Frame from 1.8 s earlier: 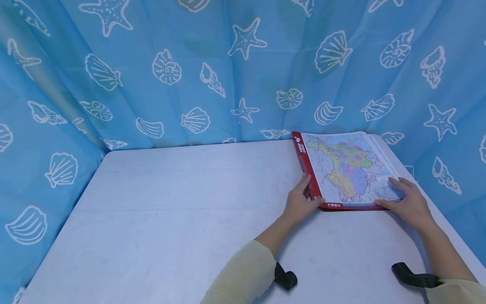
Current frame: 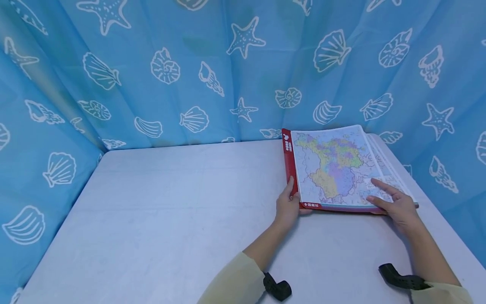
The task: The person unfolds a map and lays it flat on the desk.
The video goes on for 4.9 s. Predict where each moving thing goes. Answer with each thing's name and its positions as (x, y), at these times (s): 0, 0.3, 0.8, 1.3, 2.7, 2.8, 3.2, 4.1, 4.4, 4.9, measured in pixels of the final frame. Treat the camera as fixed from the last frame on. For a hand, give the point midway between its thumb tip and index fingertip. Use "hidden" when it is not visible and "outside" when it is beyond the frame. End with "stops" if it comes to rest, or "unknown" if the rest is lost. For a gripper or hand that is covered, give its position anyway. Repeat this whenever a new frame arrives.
folding map with red border: (332, 167) (328, 167) (318, 163) (310, 162) (270, 162) (268, 162) (260, 161) (250, 159) stops
left hand: (298, 183) (295, 182) (285, 180) (275, 178) (235, 184) (232, 184) (224, 184) (207, 185) (199, 187) (191, 186)
right hand: (368, 184) (364, 183) (357, 181) (350, 180) (309, 177) (307, 177) (299, 174) (293, 170) (296, 167) (302, 163)

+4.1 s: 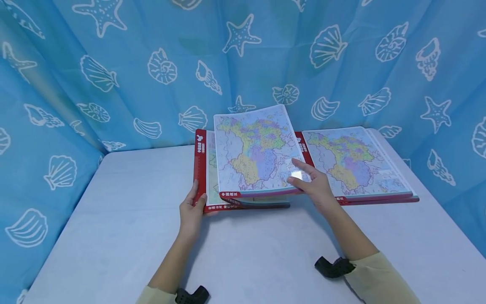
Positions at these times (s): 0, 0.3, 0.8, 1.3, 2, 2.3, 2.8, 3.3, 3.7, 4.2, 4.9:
folding map with red border: (249, 157) (247, 157) (246, 156) (243, 156) (237, 156) (234, 153) (227, 154) (218, 161) (214, 163) (212, 165) (206, 171)
left hand: (207, 184) (199, 186) (191, 185) (179, 186) (158, 190) (147, 190) (132, 194) (112, 200) (109, 200) (104, 201) (89, 204)
right hand: (292, 167) (295, 164) (301, 160) (306, 157) (314, 155) (315, 155) (313, 157) (311, 160) (309, 162) (308, 167) (307, 173)

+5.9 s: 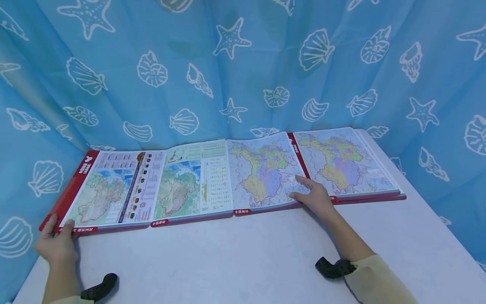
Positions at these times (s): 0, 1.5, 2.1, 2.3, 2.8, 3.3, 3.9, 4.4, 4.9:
right hand: (296, 183) (323, 165) (346, 160) (353, 161) (377, 161) (390, 169) (383, 176) (380, 178) (379, 178)

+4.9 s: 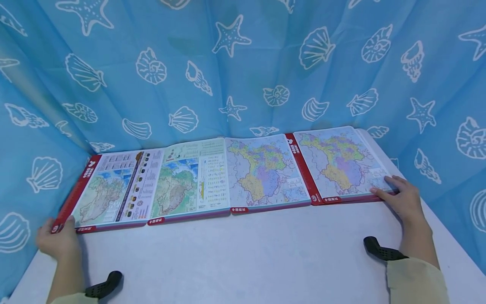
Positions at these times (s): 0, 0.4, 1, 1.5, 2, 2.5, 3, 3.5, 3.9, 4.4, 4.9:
left hand: (68, 214) (70, 204) (95, 188) (124, 178) (151, 171) (184, 168) (215, 165) (238, 169) (261, 172) (287, 176) (308, 180)

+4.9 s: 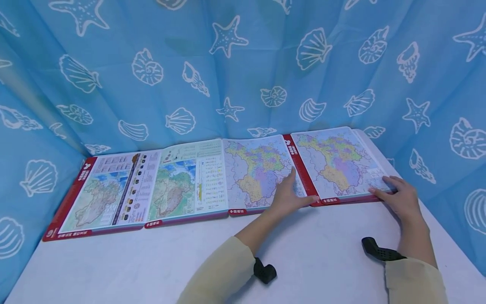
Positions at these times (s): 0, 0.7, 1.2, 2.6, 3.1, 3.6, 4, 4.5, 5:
left hand: (306, 180) (318, 189) (322, 191) (314, 182) (312, 183) (310, 180) (312, 177) (306, 177) (300, 176)
right hand: (377, 180) (378, 179) (381, 179) (382, 182) (379, 185) (370, 185) (369, 187) (365, 184) (364, 178)

